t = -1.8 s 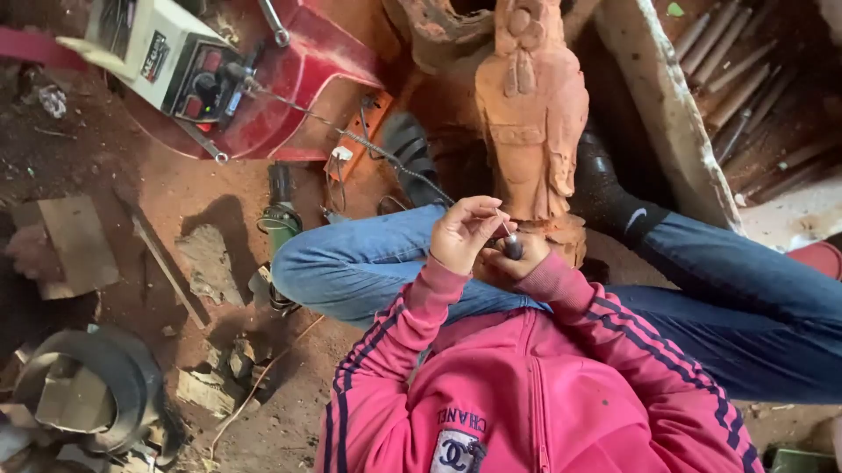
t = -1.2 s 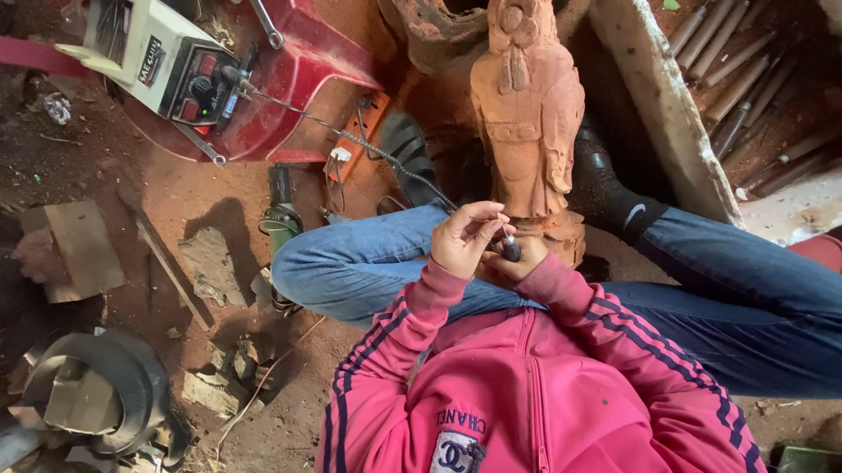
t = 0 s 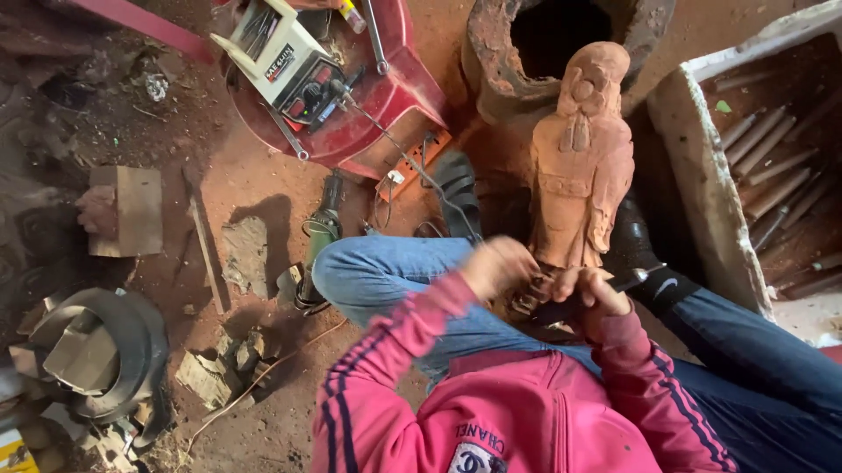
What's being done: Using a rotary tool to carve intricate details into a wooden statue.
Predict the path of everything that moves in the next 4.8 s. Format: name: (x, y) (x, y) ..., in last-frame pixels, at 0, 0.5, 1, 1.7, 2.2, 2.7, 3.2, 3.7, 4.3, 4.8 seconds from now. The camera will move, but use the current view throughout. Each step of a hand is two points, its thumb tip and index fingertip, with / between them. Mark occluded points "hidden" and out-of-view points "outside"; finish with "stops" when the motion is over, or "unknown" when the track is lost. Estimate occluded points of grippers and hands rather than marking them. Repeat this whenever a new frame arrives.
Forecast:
black corded rotary carving handpiece: (589, 296) (590, 330) (583, 326) (585, 329) (582, 326) (545, 312) (524, 305) (537, 291) stops
left hand: (530, 255)/(534, 267) (308, 115)/(328, 106) (296, 103)/(315, 96) (305, 93)/(324, 92) (297, 90)/(315, 90) (520, 291)/(522, 261) (534, 328)/(544, 283) (558, 304)/(565, 272) stops
right hand: (596, 276)/(594, 305) (608, 296)/(596, 318) (596, 294)/(589, 318) (598, 298)/(593, 324) (593, 293)/(587, 318) (580, 272)/(551, 296) (526, 285)/(513, 298) (546, 272)/(529, 285) (550, 266)/(530, 279) (549, 267)/(527, 278)

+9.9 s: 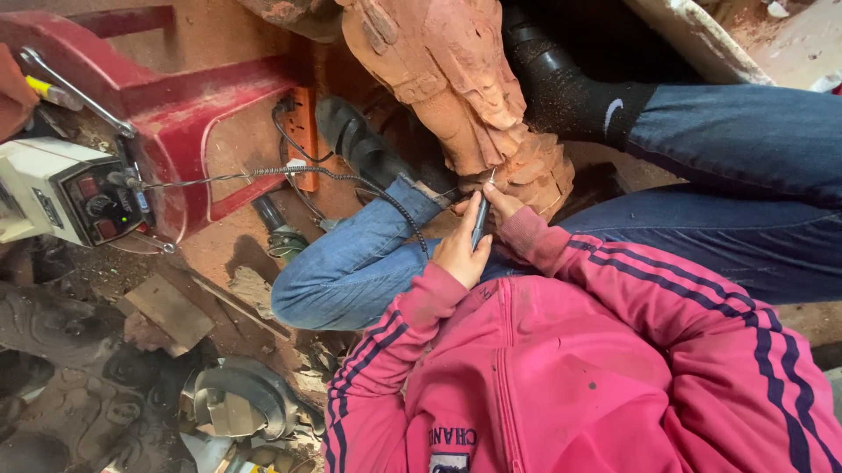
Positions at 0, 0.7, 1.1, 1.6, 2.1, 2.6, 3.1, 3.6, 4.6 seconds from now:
black corded rotary carving handpiece: (479, 226) (477, 227) (477, 225) (477, 227) (483, 222) (480, 226) (468, 242) stops
left hand: (490, 240)/(480, 194) (489, 240)/(480, 193) (488, 241)/(479, 194) (487, 242)/(477, 195) (493, 236)/(484, 190) (491, 240)/(481, 193) (455, 237)/(467, 204) (492, 237)/(497, 233) (493, 240)/(493, 237)

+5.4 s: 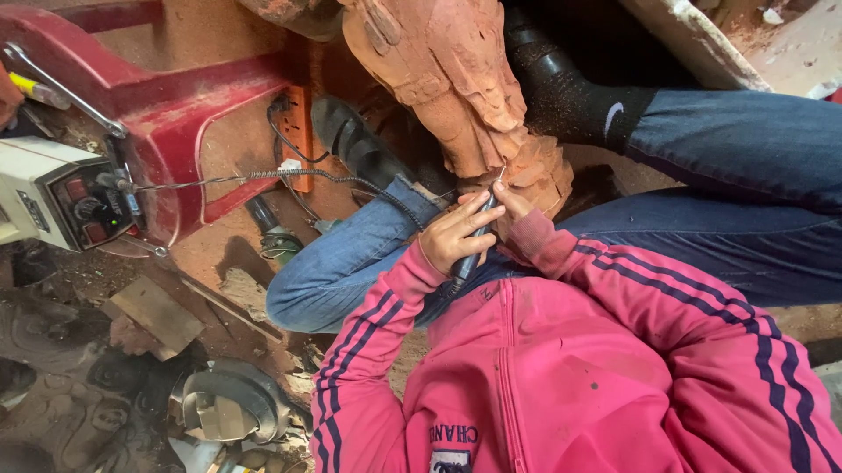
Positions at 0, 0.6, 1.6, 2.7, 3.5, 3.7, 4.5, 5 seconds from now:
left hand: (492, 242)/(495, 239) (497, 242)/(499, 239) (503, 238)/(504, 236) (501, 242)/(503, 237) (503, 249)/(504, 236) (505, 255)/(505, 238) stops
right hand: (496, 180)/(470, 190) (500, 177)/(472, 184) (502, 178)/(479, 191) (483, 179)/(469, 196) (490, 178)/(472, 192) (495, 176)/(477, 194) (480, 181)/(472, 205) (477, 180)/(472, 206)

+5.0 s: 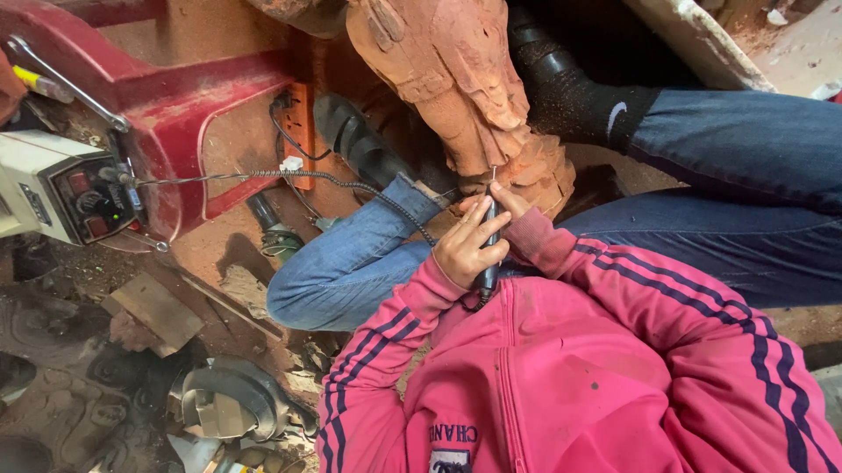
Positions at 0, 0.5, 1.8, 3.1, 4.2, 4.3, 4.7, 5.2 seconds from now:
black corded rotary carving handpiece: (488, 243) (489, 243) (590, 206) (580, 212) (584, 216) (588, 215) (598, 242) (490, 257)
left hand: (511, 254)/(505, 240) (509, 265)/(505, 245) (672, 222)/(683, 193) (536, 300)/(543, 283) (562, 228)/(573, 209) (571, 226)/(582, 207) (596, 292)/(605, 275) (495, 277)/(500, 268)
right hand: (477, 178)/(472, 204) (490, 186)/(483, 203) (516, 203)/(543, 197) (539, 184)/(569, 179) (557, 176)/(587, 167) (560, 174)/(588, 166) (575, 171)/(589, 184) (515, 205)/(515, 203)

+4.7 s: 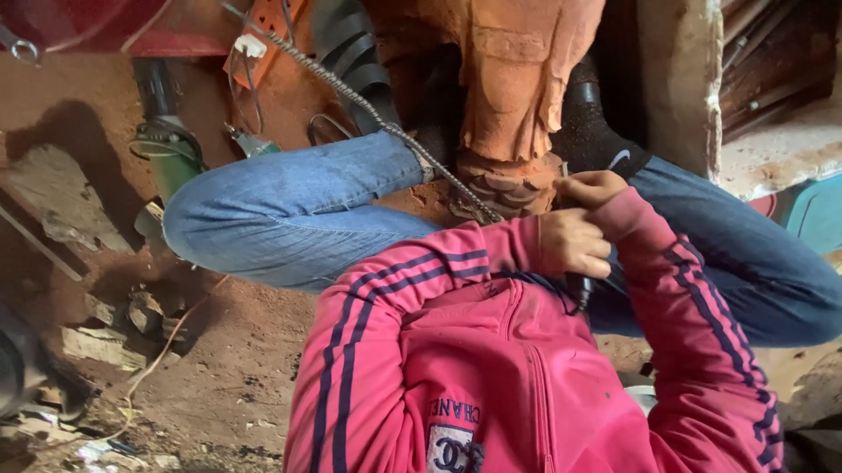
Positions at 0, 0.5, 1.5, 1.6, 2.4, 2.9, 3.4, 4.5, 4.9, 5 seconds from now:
black corded rotary carving handpiece: (575, 243) (487, 227) (487, 209) (488, 209) (488, 212) (485, 213) (481, 211) (488, 219) stops
left hand: (598, 279)/(593, 268) (514, 243)/(520, 235) (522, 214)/(529, 213) (522, 216)/(529, 213) (519, 219)/(525, 219) (517, 220)/(520, 219) (519, 217)/(524, 218) (518, 225)/(520, 227) stops
right hand: (559, 181)/(558, 197) (511, 188)/(500, 189) (511, 171)/(487, 180) (513, 172)/(488, 178) (516, 174)/(487, 179) (511, 174)/(485, 180) (504, 177)/(477, 183) (513, 174)/(484, 178) (515, 170)/(482, 175) (522, 170)/(491, 176)

